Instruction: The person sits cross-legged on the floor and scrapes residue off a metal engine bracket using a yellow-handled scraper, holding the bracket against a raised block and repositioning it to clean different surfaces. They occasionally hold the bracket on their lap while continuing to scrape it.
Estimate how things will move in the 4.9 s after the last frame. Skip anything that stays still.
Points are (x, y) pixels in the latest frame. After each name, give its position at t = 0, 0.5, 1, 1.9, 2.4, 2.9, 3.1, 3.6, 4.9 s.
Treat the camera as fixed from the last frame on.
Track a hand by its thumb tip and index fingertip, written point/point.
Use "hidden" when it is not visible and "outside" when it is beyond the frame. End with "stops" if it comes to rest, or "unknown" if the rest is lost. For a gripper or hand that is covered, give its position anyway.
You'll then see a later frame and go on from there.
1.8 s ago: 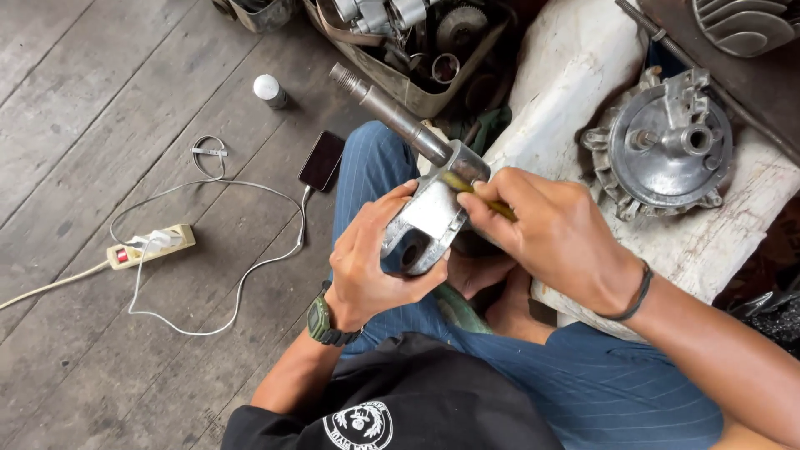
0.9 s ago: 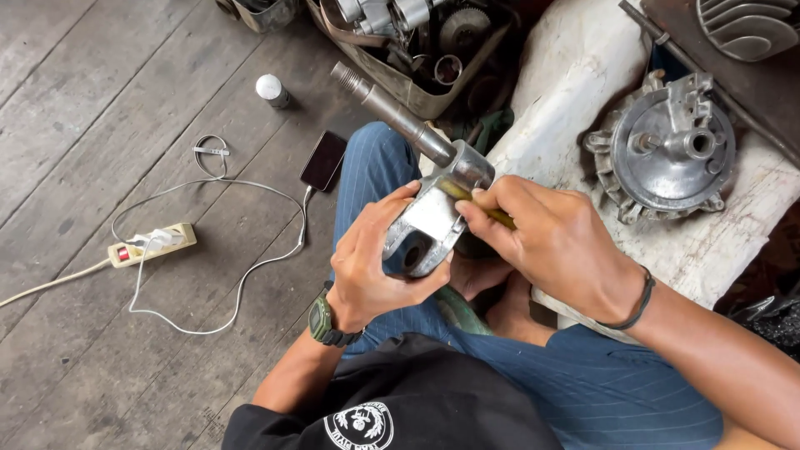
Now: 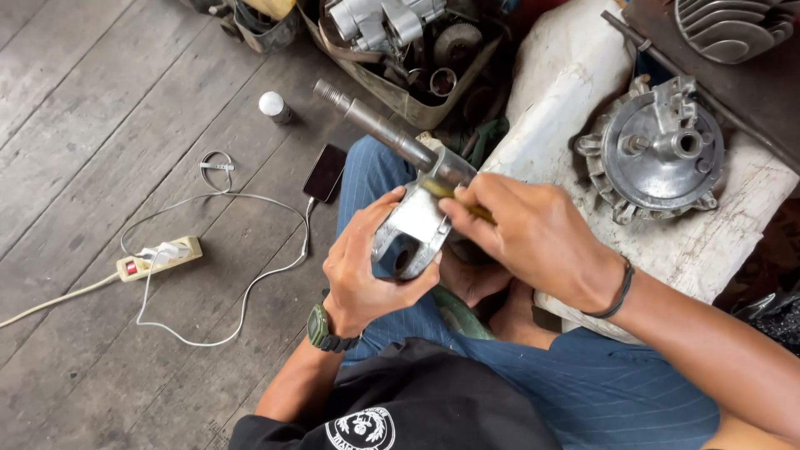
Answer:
forked metal engine bracket with shaft: (425, 196) (425, 197) (425, 197) (429, 198) (428, 198) (431, 201) (430, 198) (403, 198) (348, 202)
yellow-handled scraper: (479, 211) (444, 224) (429, 224) (457, 214) (462, 205) (428, 241) (440, 223) (400, 232) (363, 198)
left hand: (433, 252)/(391, 202) (429, 250)/(389, 204) (428, 253)/(389, 206) (434, 254)/(392, 204) (434, 253)/(395, 206) (433, 264)/(393, 210) (434, 256)/(392, 209) (406, 255)/(360, 211) (374, 258)/(309, 228)
right hand: (454, 210)/(472, 209) (453, 243)/(460, 250) (439, 240)/(458, 244) (449, 221)/(466, 231) (453, 212)/(475, 216) (438, 256)/(454, 260) (444, 237)/(458, 248) (409, 252)/(427, 256) (369, 216)/(398, 216)

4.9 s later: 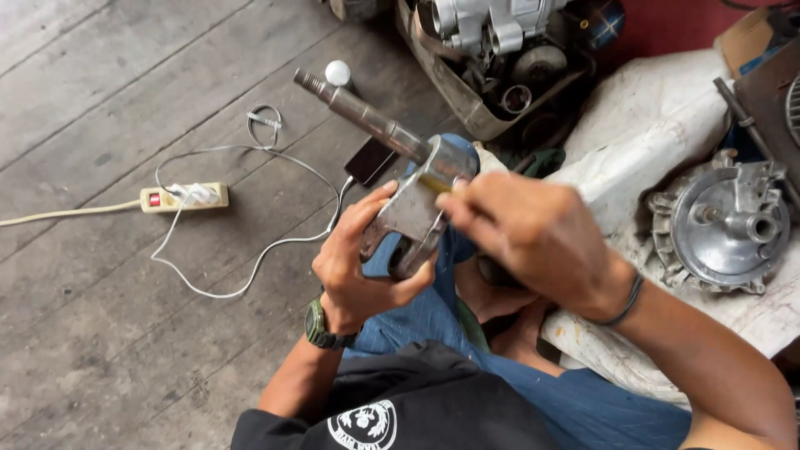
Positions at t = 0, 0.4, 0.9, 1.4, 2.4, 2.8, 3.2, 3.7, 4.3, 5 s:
forked metal engine bracket with shaft: (424, 188) (424, 189) (433, 192) (435, 192) (445, 192) (458, 192) (469, 193) stops
yellow-handled scraper: (445, 188) (443, 195) (457, 189) (431, 231) (466, 199) (560, 167) (567, 159) (561, 177) (565, 167) (560, 167)
left hand: (427, 251)/(382, 201) (429, 249)/(384, 200) (436, 255)/(394, 205) (431, 251)/(389, 206) (444, 250)/(408, 203) (448, 253)/(415, 205) (458, 253)/(425, 207) (459, 259)/(431, 209) (460, 257)/(433, 208) (464, 256)/(438, 209)
right hand: (447, 207)/(473, 216) (447, 211)/(466, 219) (459, 207)/(479, 217) (441, 248)/(451, 240) (469, 225)/(478, 229) (492, 185)/(493, 182) (513, 193)/(502, 201) (517, 200)/(499, 227) (494, 207)/(512, 203) (490, 189)/(524, 213)

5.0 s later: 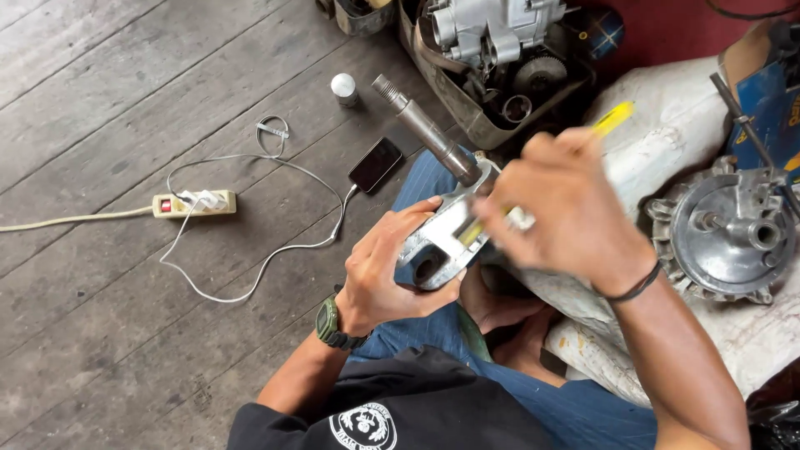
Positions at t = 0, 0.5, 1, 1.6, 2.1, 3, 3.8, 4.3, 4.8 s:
forked metal engine bracket with shaft: (462, 202) (465, 206) (462, 210) (467, 213) (593, 257) (714, 359) (711, 358) (728, 349) (716, 341)
yellow-handled scraper: (545, 174) (550, 178) (539, 195) (560, 185) (739, 277) outside (792, 432) outside (751, 446)
left hand: (457, 264)/(428, 217) (459, 265)/(431, 215) (454, 275)/(423, 223) (459, 273)/(432, 222) (548, 315)/(553, 245) (646, 387)/(694, 335) (646, 384)/(697, 337) (659, 371)/(708, 318) (658, 363)/(691, 312)
right hand: (478, 197)/(513, 220) (488, 180)/(517, 215) (472, 200)/(498, 237) (501, 184)/(519, 214) (663, 238)/(664, 285) (766, 377)/(768, 411) (725, 362)/(719, 404) (739, 412)/(752, 426) (714, 409)/(724, 409)

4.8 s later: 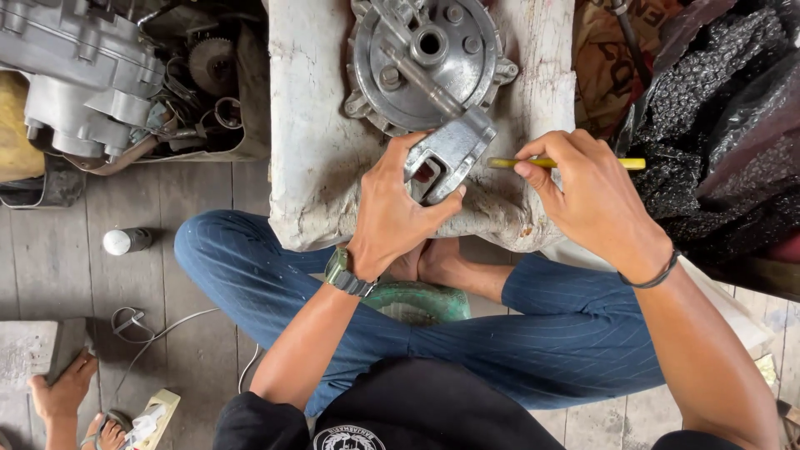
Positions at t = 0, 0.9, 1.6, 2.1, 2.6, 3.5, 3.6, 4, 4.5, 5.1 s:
yellow-handled scraper: (562, 162) (511, 143) (508, 147) (516, 145) (500, 143) (517, 135) (484, 163) (513, 144) (530, 161) (508, 144)
left hand: (455, 194)/(427, 138) (471, 194)/(425, 148) (468, 196)/(420, 150) (469, 195)/(422, 151) (469, 189)/(420, 145) (471, 193)/(420, 148) (470, 194)/(421, 151) (469, 196)/(420, 152) stops
right hand: (522, 168)/(528, 159) (492, 141)/(507, 147) (492, 147)/(509, 150) (499, 144)/(513, 143) (493, 146)/(510, 152) (500, 135)/(513, 137) (480, 164)/(488, 170) (500, 141)/(510, 149) (518, 160)/(527, 173) (503, 146)/(520, 159)

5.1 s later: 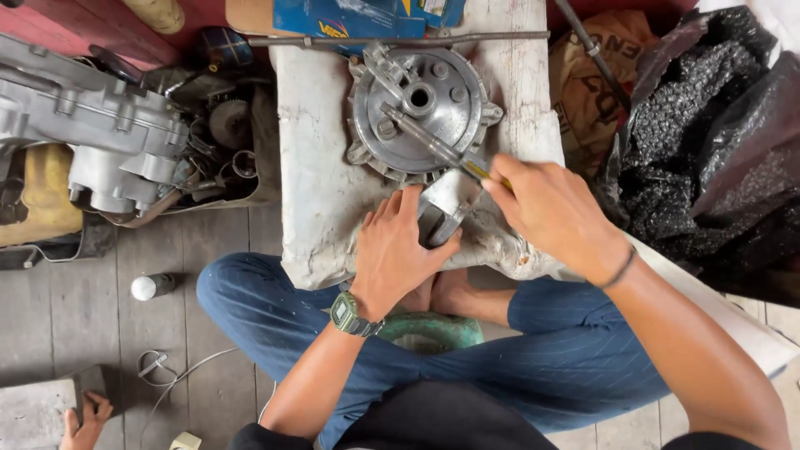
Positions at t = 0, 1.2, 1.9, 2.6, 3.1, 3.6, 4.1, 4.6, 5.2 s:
yellow-handled scraper: (498, 180) (514, 185) (500, 180) (495, 191) (485, 180) (461, 186) (456, 196) (445, 201) (474, 188)
right hand: (493, 182)/(510, 192) (498, 181)/(522, 196) (481, 175)/(499, 187) (479, 187)/(496, 198) (478, 181)/(495, 189) (471, 189)/(485, 193) (475, 199)/(488, 206) (452, 210)/(470, 215) (476, 193)/(493, 199)

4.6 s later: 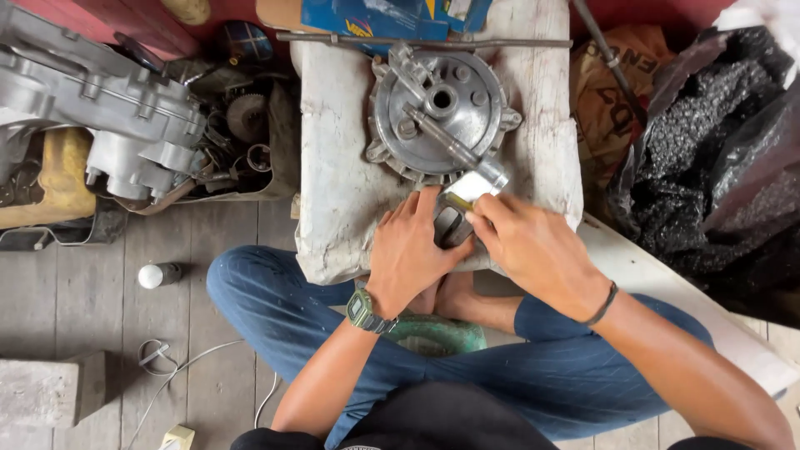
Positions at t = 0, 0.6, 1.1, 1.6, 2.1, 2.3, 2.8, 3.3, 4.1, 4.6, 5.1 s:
yellow-handled scraper: (468, 206) (496, 194) (465, 208) (468, 203) (467, 205) (463, 211) (463, 208) (465, 207) (518, 162) (518, 171) (526, 164)
left hand: (477, 236)/(439, 187) (481, 237)/(439, 191) (477, 235)/(435, 190) (476, 232)/(434, 184) (475, 233)/(437, 185) (475, 235)/(435, 189) (474, 232)/(434, 186) (475, 233)/(433, 184) (468, 240)/(424, 189) stops
right hand: (475, 215)/(491, 222) (499, 199)/(515, 206) (478, 219)/(491, 224) (476, 212)/(489, 219) (476, 213)/(489, 218) (469, 222)/(483, 225) (470, 217)/(485, 222) (476, 218)/(486, 222) (473, 167)/(496, 171) (477, 181)/(476, 176) (483, 177)/(479, 172)

